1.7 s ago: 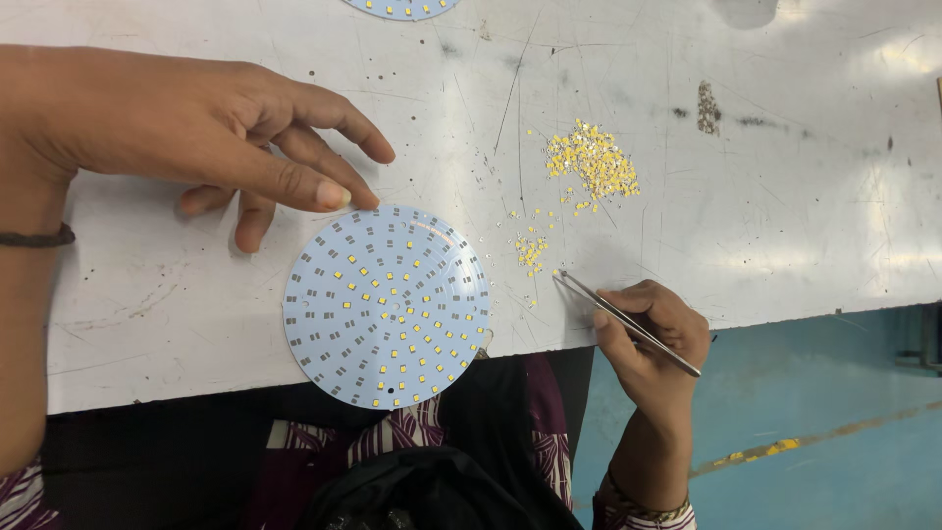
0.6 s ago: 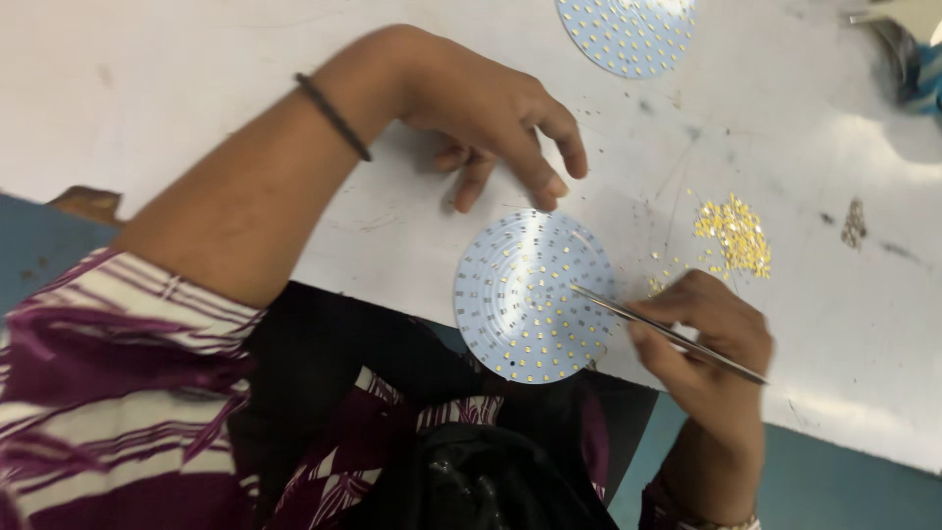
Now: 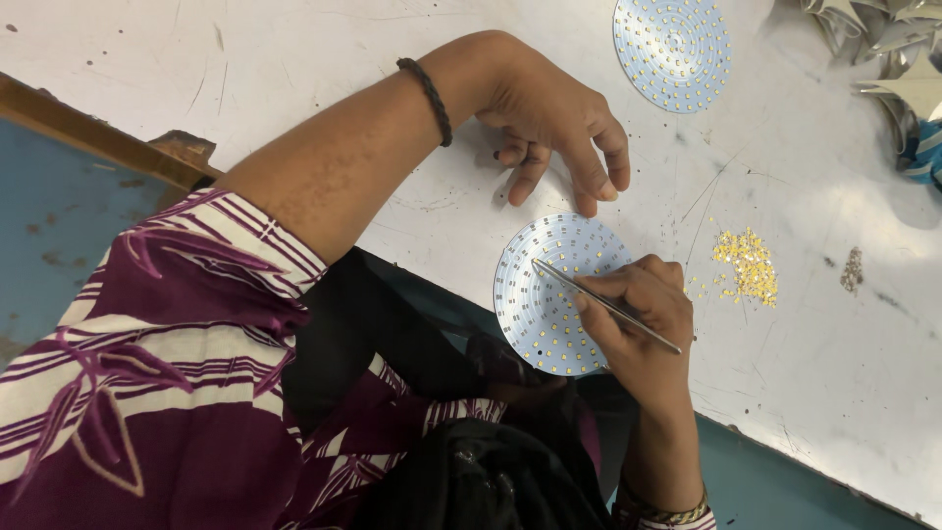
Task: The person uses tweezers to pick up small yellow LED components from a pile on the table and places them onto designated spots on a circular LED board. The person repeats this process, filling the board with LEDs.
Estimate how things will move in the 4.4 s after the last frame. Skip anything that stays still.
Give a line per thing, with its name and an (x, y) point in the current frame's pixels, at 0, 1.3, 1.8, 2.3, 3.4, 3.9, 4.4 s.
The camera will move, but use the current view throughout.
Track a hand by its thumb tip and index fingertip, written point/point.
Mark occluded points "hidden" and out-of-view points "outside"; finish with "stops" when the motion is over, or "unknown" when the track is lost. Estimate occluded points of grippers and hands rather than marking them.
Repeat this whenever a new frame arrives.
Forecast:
metal tweezers: (608, 306) (694, 293) (729, 322) (794, 394) (686, 416) (682, 419) (588, 408)
round pale blue LED board: (568, 294) (568, 294) (551, 280) (568, 289) (552, 285) stops
tiny yellow LED chip: hidden hidden hidden hidden (626, 352) (632, 355) (550, 330)
left hand: (593, 201)/(606, 184) (349, 231)/(370, 246) (474, 373)/(495, 321) (482, 356)/(478, 304) (626, 136)/(585, 146) (568, 157)/(563, 164) (592, 178)/(578, 169)
right hand: (572, 295)/(582, 282) (673, 268)/(677, 270) (718, 300)/(714, 292) (795, 381)/(779, 371) (658, 397)/(671, 390) (657, 398)/(669, 395) (569, 378)/(584, 378)

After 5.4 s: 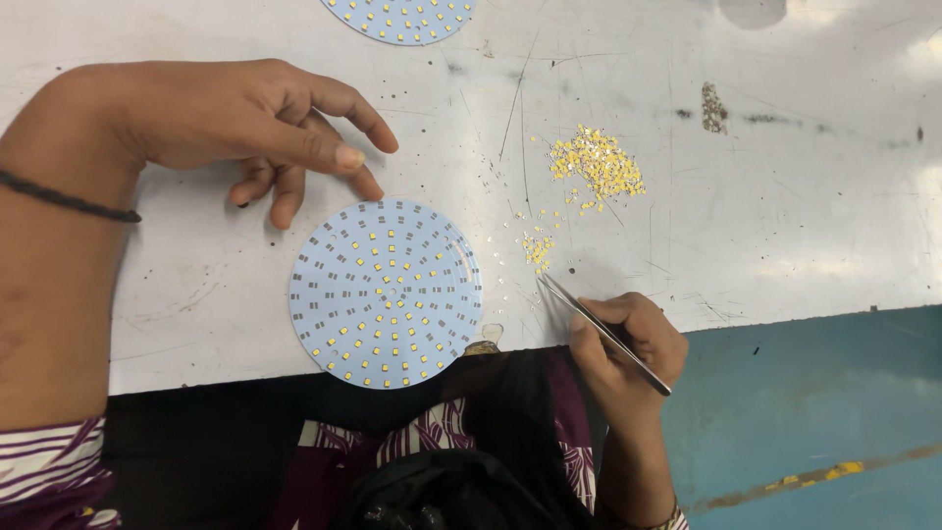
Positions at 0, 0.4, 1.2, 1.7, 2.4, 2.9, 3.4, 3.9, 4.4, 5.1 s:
metal tweezers: (606, 333) (596, 343) (594, 347) (599, 350) (528, 350) (476, 329) (482, 333) (611, 335) (602, 334) (544, 358)
tiny yellow LED chip: hidden (526, 290) (526, 290) (526, 290) (438, 295) (387, 284) hidden hidden hidden hidden
tiny yellow LED chip: hidden hidden hidden hidden hidden hidden hidden (533, 284) (532, 284) (460, 321)
left hand: (360, 169)/(386, 141) (360, 174)/(387, 148) (354, 175)/(380, 148) (353, 172)/(381, 147) (376, 187)/(408, 155) (385, 194)/(412, 165) (373, 200)/(405, 169) (377, 201)/(415, 170) (380, 202)/(415, 171) (381, 212)/(408, 174)
right hand: (581, 313)/(589, 307) (563, 325)/(577, 322) (561, 332)/(578, 322) (567, 334)/(582, 326) (495, 330)/(505, 322) (440, 316)/(451, 308) (449, 324)/(458, 317) (580, 322)/(592, 317) (573, 320)/(583, 313) (507, 350)/(521, 337)

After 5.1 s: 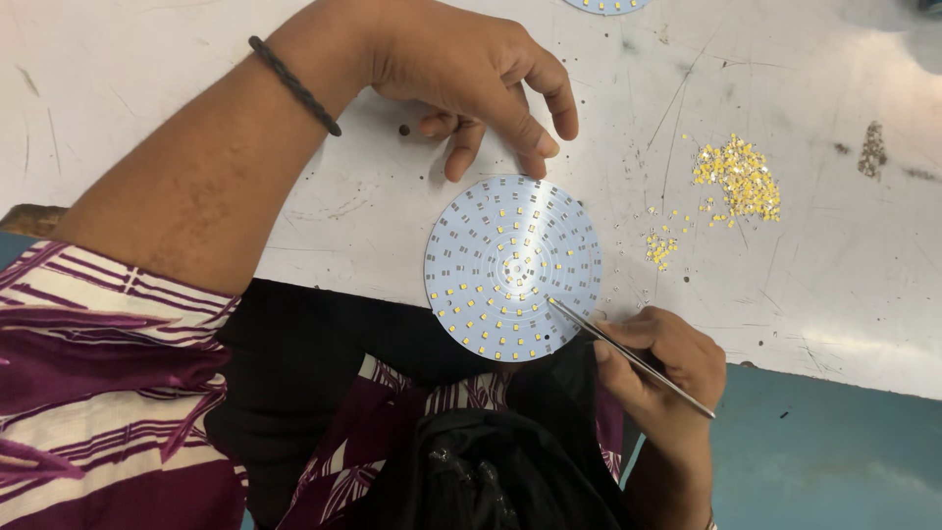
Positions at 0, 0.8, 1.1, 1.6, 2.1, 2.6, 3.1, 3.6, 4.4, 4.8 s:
metal tweezers: (631, 358) (726, 333) (700, 345) (685, 350) (680, 347) (787, 326) (670, 377) (597, 408) (615, 401) (698, 369)
tiny yellow LED chip: hidden hidden hidden hidden (609, 284) (602, 296) (595, 309) (543, 324) hidden hidden
left hand: (534, 165)/(552, 133) (537, 159)/(554, 134) (532, 152)/(552, 134) (533, 154)/(554, 131) (530, 156)/(556, 131) (554, 158)/(560, 124) (527, 152)/(545, 120) (529, 144)/(540, 117) (523, 150)/(539, 122) (526, 160)/(547, 132)
right hand: (594, 339)/(610, 330) (708, 299)/(713, 294) (674, 318)/(681, 315) (653, 327)/(667, 326) (645, 329)/(661, 323) (817, 347)/(796, 362) (638, 349)/(649, 345) (570, 375)/(584, 371) (586, 368)/(604, 364) (676, 336)/(687, 346)

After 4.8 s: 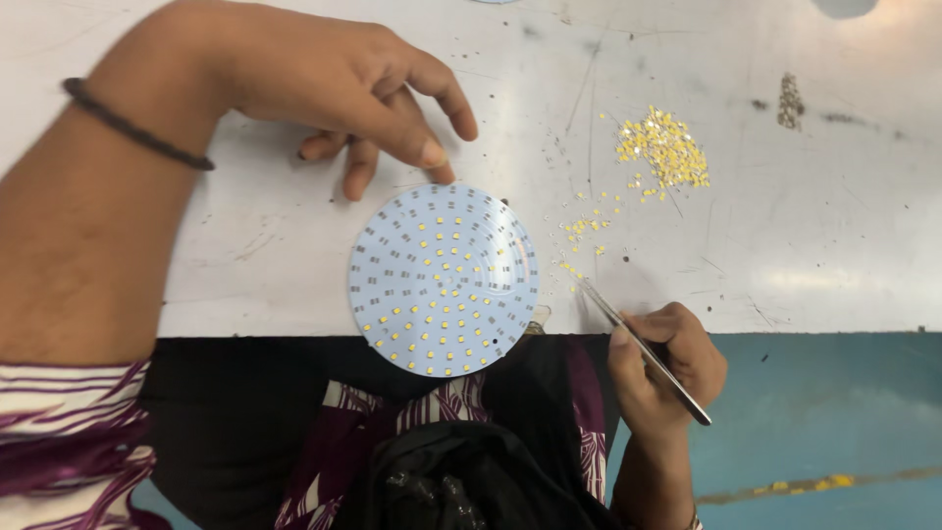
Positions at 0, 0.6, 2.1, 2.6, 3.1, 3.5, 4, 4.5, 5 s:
metal tweezers: (646, 350) (632, 358) (533, 295) (686, 303) (651, 314) (653, 316) (600, 350) (593, 356) (644, 322)
tiny yellow LED chip: hidden hidden hidden hidden (563, 270) (565, 274) (508, 314) (500, 315) hidden
left hand: (428, 169)/(457, 132) (417, 163)/(452, 128) (436, 177)/(473, 133) (435, 178)/(473, 143) (439, 184)/(463, 138) (436, 187)/(469, 142) (432, 182)/(454, 140) (432, 183)/(457, 146) (432, 179)/(459, 137)
right hand: (621, 320)/(634, 328) (597, 332)/(621, 332) (494, 303)/(497, 273) (650, 278)/(656, 276) (616, 305)/(627, 292) (617, 307)/(627, 296) (558, 342)/(572, 328) (555, 349)/(573, 333) (607, 310)/(624, 298)

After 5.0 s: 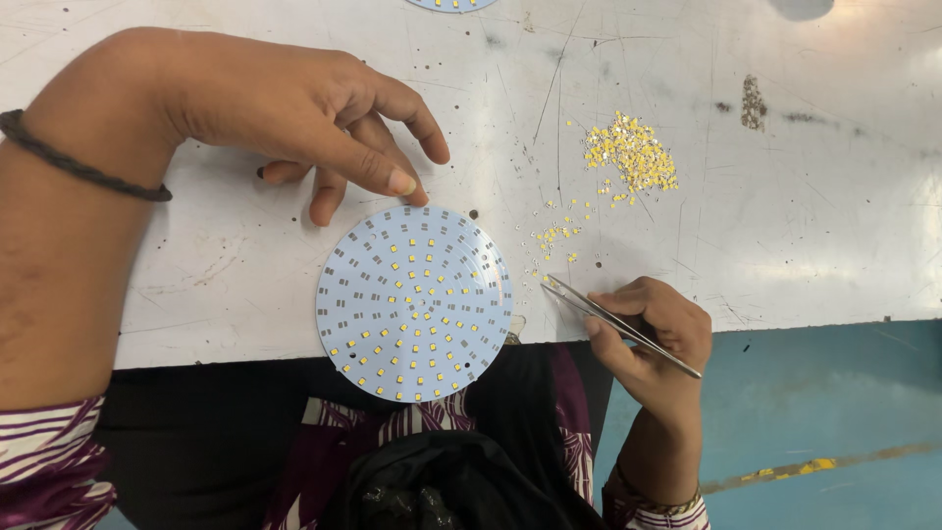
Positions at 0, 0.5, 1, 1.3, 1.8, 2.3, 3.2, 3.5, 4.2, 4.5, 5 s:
metal tweezers: (624, 327) (625, 342) (538, 406) (576, 395) (619, 340) (585, 405) (534, 440) (624, 330) (615, 319) (613, 322) (572, 407)
tiny yellow LED chip: (546, 278) (547, 282) (467, 343) hidden hidden hidden hidden hidden hidden hidden hidden
tiny yellow LED chip: hidden hidden hidden hidden (554, 277) (520, 330) hidden hidden hidden hidden hidden
tiny yellow LED chip: hidden hidden hidden hidden hidden hidden hidden hidden hidden (551, 258) (503, 338)
left hand: (402, 196)/(431, 150) (400, 197)/(430, 158) (397, 205)/(415, 153) (400, 199)/(427, 157) (402, 188)/(434, 147) (396, 186)/(424, 146) (393, 185)/(420, 146) (397, 177)/(432, 141) (410, 188)/(432, 145) (405, 190)/(428, 146) (394, 192)/(421, 159)
right hand: (587, 317)/(603, 303) (590, 317)/(601, 310) (501, 379)/(515, 371) (534, 364)/(554, 360) (592, 317)/(608, 321) (558, 372)/(568, 375) (503, 405)/(519, 408) (604, 304)/(611, 303) (589, 295)/(601, 291) (587, 305)/(601, 298) (539, 378)/(556, 383)

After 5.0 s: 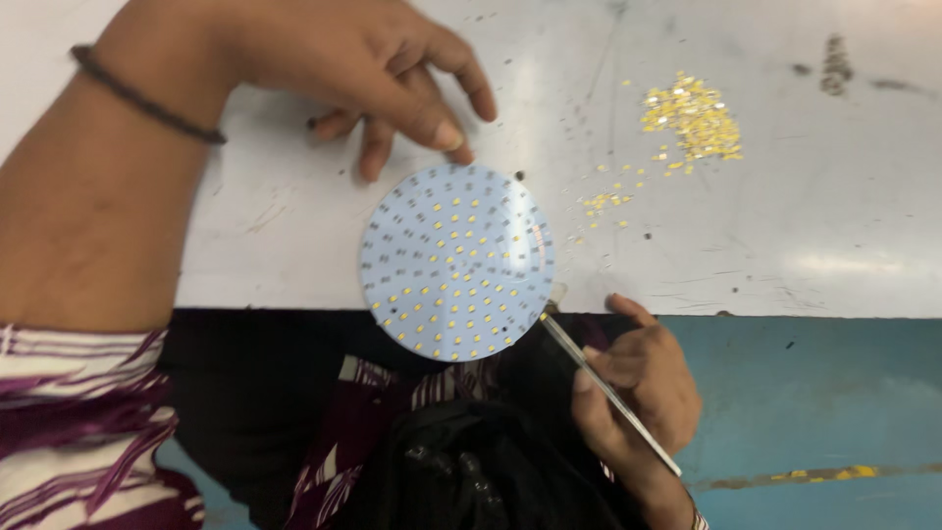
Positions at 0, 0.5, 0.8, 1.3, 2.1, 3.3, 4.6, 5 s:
metal tweezers: (612, 395) (593, 398) (632, 380) (697, 296) (629, 365) (669, 313) (653, 311) (625, 356)
tiny yellow LED chip: (545, 315) (523, 326) hidden hidden hidden hidden hidden hidden
tiny yellow LED chip: hidden hidden hidden hidden hidden hidden (585, 241) (538, 306)
left hand: (445, 146)/(474, 113) (444, 148)/(470, 100) (444, 132)/(468, 92) (458, 146)/(488, 102) (451, 149)/(485, 119) (452, 144)/(486, 103) (456, 149)/(490, 104) (449, 144)/(468, 102)
right hand: (579, 361)/(596, 367) (557, 365)/(575, 365) (596, 344)/(614, 343) (671, 272)/(678, 271) (588, 335)/(609, 333) (637, 283)/(648, 284) (623, 285)/(637, 284) (579, 338)/(602, 332)

